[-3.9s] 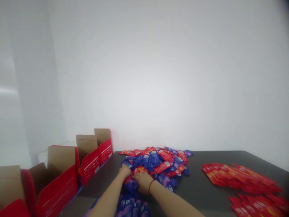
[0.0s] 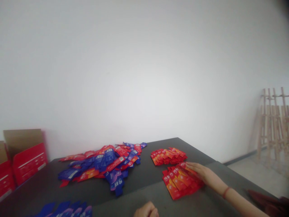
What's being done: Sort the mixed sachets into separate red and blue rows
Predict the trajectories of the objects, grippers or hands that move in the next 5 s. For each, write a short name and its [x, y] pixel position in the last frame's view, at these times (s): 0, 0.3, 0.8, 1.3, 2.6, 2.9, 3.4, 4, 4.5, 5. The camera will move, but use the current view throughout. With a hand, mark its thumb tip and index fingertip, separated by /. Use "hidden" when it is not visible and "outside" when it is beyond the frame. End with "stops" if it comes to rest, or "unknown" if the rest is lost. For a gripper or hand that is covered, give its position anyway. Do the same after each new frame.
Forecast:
row of red sachets: [182, 181] [182, 181] [182, 181] [182, 181] [186, 177] [185, 177] [188, 173] [183, 177] stops
blue sachet: [117, 182] [117, 182] [117, 182] [117, 182] [117, 182] [117, 182] [117, 182] [119, 183] [125, 204] [131, 208]
right hand: [194, 172]/[185, 166] [193, 180]/[185, 171] [183, 157]/[181, 154] unknown

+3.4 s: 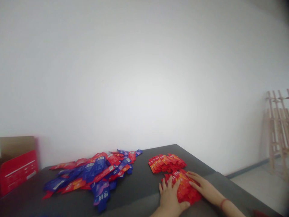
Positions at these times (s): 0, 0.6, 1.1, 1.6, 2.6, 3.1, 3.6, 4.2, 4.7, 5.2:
row of red sachets: [183, 186] [173, 196] stops
blue sachet: [102, 197] [105, 197] outside outside hidden hidden hidden hidden hidden hidden
left hand: [192, 207]/[179, 181] [115, 192]/[107, 179] outside outside/[119, 203] outside outside outside outside outside unknown
right hand: [189, 182]/[186, 176] [146, 200]/[143, 188] [111, 207]/[112, 196] outside unknown

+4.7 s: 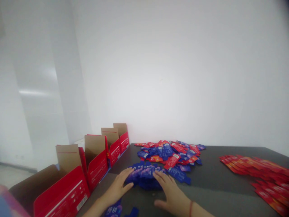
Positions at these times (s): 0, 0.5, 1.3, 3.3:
blue sachet: hidden hidden [149, 209] [144, 204]
blue sachet: [134, 213] outside [137, 214] [135, 202]
blue sachet: [113, 211] [121, 215] [126, 205] [127, 200]
red sachet: [172, 161] [172, 161] [172, 161] [200, 205]
blue sachet: [179, 175] [179, 175] [179, 175] [204, 181]
left hand: [132, 188]/[134, 173] outside/[130, 209] outside/[137, 202] [190, 192]/[192, 194]

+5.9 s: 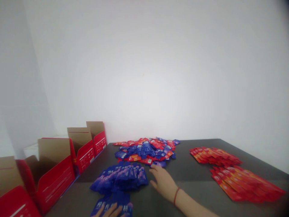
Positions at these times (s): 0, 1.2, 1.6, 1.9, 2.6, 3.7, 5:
blue sachet: [159, 164] [161, 163] [148, 187] [133, 214] [133, 213] [122, 214] [120, 209]
right hand: [152, 182]/[149, 172] [164, 166]/[159, 161] [160, 206]/[150, 191] outside/[128, 209] outside/[127, 212] outside/[119, 202] [125, 192]/[127, 172]

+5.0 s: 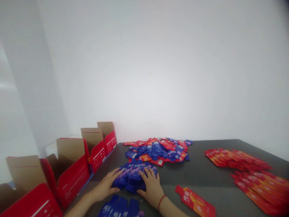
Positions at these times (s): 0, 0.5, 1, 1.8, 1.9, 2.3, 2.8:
red sachet: [196, 202] [196, 202] [189, 195] [232, 208] [229, 207] [286, 175] [282, 185]
left hand: [116, 190]/[123, 170] [127, 185]/[131, 174] unknown
right hand: [138, 193]/[139, 172] [136, 193]/[139, 171] [198, 208]/[189, 192] [233, 199]/[223, 194] [235, 203]/[223, 201] [287, 176]/[265, 165] [284, 189]/[268, 176]

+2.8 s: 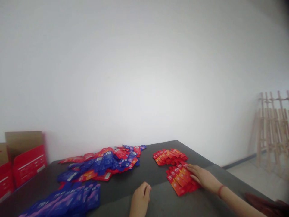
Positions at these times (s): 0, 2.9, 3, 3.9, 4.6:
blue sachet: hidden [131, 167] [137, 176] outside outside
left hand: [148, 186]/[151, 193] [135, 177]/[137, 186] [132, 178]/[134, 189] outside/[132, 214] outside/[134, 205]
right hand: [190, 175]/[185, 167] [133, 165]/[130, 166] [139, 169]/[137, 174] outside/[131, 215] outside

